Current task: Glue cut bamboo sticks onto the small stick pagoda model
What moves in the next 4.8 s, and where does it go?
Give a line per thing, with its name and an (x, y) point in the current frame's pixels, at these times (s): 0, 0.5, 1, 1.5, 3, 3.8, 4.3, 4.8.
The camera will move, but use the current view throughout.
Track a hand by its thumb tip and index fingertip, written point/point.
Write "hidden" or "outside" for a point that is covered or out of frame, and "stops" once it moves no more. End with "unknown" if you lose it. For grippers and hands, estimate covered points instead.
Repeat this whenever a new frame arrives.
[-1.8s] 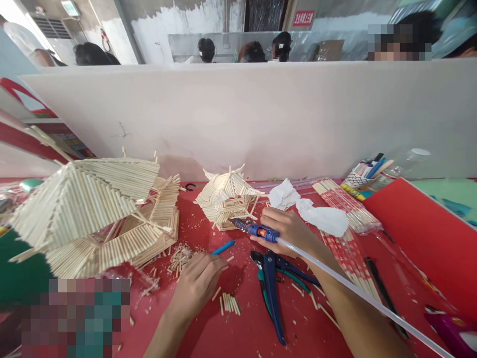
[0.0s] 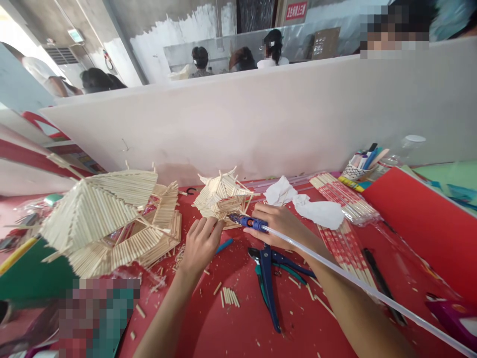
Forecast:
blue hot glue gun: (251, 223) (251, 221) (251, 221) (255, 218) (265, 210) (267, 209) (266, 210) (262, 212)
left hand: (217, 224)/(223, 225) (216, 224)/(222, 225) (216, 225)/(222, 224) (215, 224)/(220, 222) (221, 283)/(236, 273) (232, 290)/(238, 295) (236, 282)/(238, 283) (242, 274)/(241, 277)
right hand: (246, 227)/(246, 221) (246, 225)/(249, 221) (246, 223)/(249, 222) (250, 222)/(256, 222) (258, 215)/(268, 219) (260, 213)/(271, 217) (258, 213)/(266, 217) (255, 216)/(266, 220)

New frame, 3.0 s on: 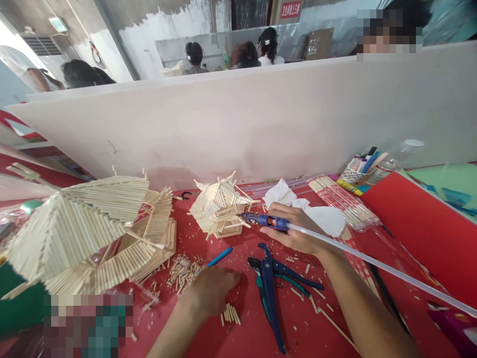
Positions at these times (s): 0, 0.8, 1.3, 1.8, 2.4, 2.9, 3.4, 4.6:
blue hot glue gun: (268, 221) (270, 219) (269, 220) (265, 223) (259, 228) (255, 228) (259, 228) (250, 235)
left hand: (221, 298)/(236, 286) (233, 306)/(238, 311) (236, 296)/(238, 297) (243, 290)/(242, 292) (253, 281)/(250, 281) (254, 279)/(252, 278) (249, 276)/(252, 278) (284, 311)/(288, 305)
right hand: (261, 226)/(271, 230) (263, 225)/(274, 229) (261, 225)/(269, 228) (258, 228)/(269, 232) (252, 233)/(264, 236) (248, 233)/(264, 236) (251, 235)/(256, 233) (257, 233)/(254, 236)

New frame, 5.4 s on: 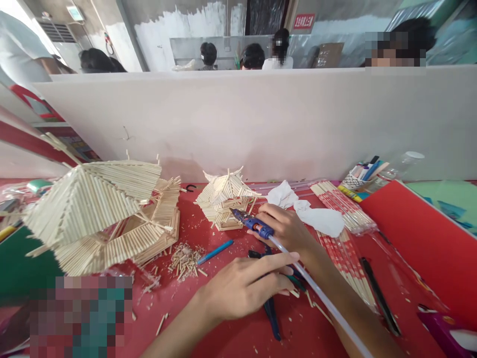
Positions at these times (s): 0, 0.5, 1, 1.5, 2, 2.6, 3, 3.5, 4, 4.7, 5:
short bamboo stick: (294, 293) (278, 268) (273, 268) (266, 262) (252, 249) (229, 226) (228, 217) (228, 217) (228, 215) hidden hidden
left hand: (281, 286)/(293, 288) (265, 269)/(275, 270) (267, 270)/(268, 272) (256, 262)/(258, 266) (236, 254)/(247, 255) (218, 232)/(224, 233) (222, 225)/(224, 227) (223, 225)/(226, 229) (220, 225)/(226, 226) stops
right hand: (252, 227)/(257, 226) (255, 226)/(265, 226) (255, 225)/(267, 228) (254, 226)/(265, 228) (253, 230)/(262, 231) (253, 228)/(266, 232) (256, 225)/(266, 227) (256, 226)/(263, 227) stops

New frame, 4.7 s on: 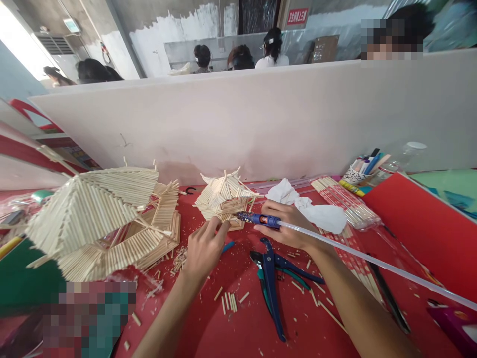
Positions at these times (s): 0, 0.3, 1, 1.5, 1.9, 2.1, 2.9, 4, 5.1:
blue hot glue gun: (262, 220) (261, 219) (261, 219) (262, 219) (265, 218) (265, 217) (269, 216) (270, 215) (272, 213)
left hand: (219, 227)/(226, 227) (217, 227)/(225, 228) (218, 228)/(228, 222) (218, 229)/(229, 220) (231, 259)/(235, 248) (203, 323)/(210, 311) outside outside (208, 293)/(218, 286)
right hand: (254, 225)/(262, 225) (254, 225)/(262, 226) (254, 225)/(262, 226) (255, 224)/(263, 225) (259, 223)/(264, 222) (260, 224)/(266, 221) (263, 223)/(268, 218) (264, 222)/(270, 218) (266, 220)/(275, 218)

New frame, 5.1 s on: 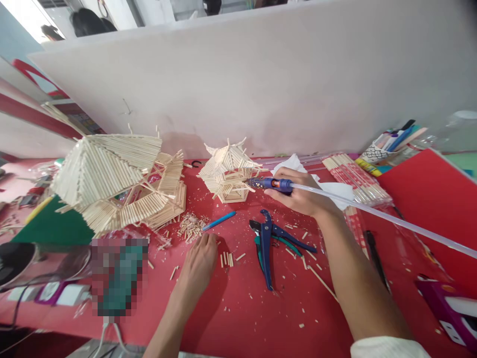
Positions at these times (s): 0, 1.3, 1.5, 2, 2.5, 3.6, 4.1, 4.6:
blue hot glue gun: (273, 184) (264, 188) (271, 183) (266, 187) (280, 177) (261, 197) stops
dark blue cutting shears: (268, 239) (268, 239) (268, 239) (268, 239) (268, 239) (268, 239) (266, 234) (262, 216)
short bamboo stick: hidden hidden hidden (214, 196) (217, 191) hidden hidden (221, 208)
left hand: (209, 250)/(218, 246) (205, 199)/(201, 204) (191, 208)/(205, 209) (189, 216)/(200, 217) (196, 210)/(208, 203) (198, 218)/(215, 216) (206, 213)/(210, 219) (217, 211)/(221, 210)
right hand: (266, 190)/(275, 190) (258, 192)/(268, 196) (263, 189)/(273, 191) (259, 191)/(270, 194) (277, 188)/(275, 188) (270, 206)/(270, 204) (254, 245)/(272, 215) (257, 223)/(251, 204)

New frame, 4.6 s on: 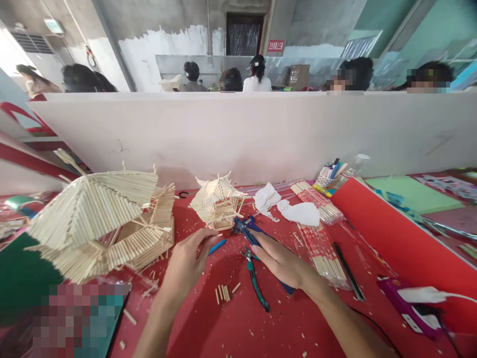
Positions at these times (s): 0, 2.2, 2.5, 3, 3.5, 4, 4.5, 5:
blue hot glue gun: (250, 223) (250, 223) (250, 223) (250, 223) (250, 223) (250, 222) (266, 218) (276, 229)
dark blue cutting shears: (253, 240) hidden (246, 251) (285, 226) (292, 230) (293, 243) stops
short bamboo stick: (218, 235) (212, 248) (211, 244) (220, 245) (221, 243) (218, 237) (229, 212) (227, 212)
left hand: (215, 238)/(218, 238) (211, 249)/(215, 250) (207, 248)/(212, 243) (214, 250)/(218, 247) (216, 250)/(218, 247) (212, 243)/(216, 241) (225, 215)/(226, 219) (222, 215)/(223, 219)

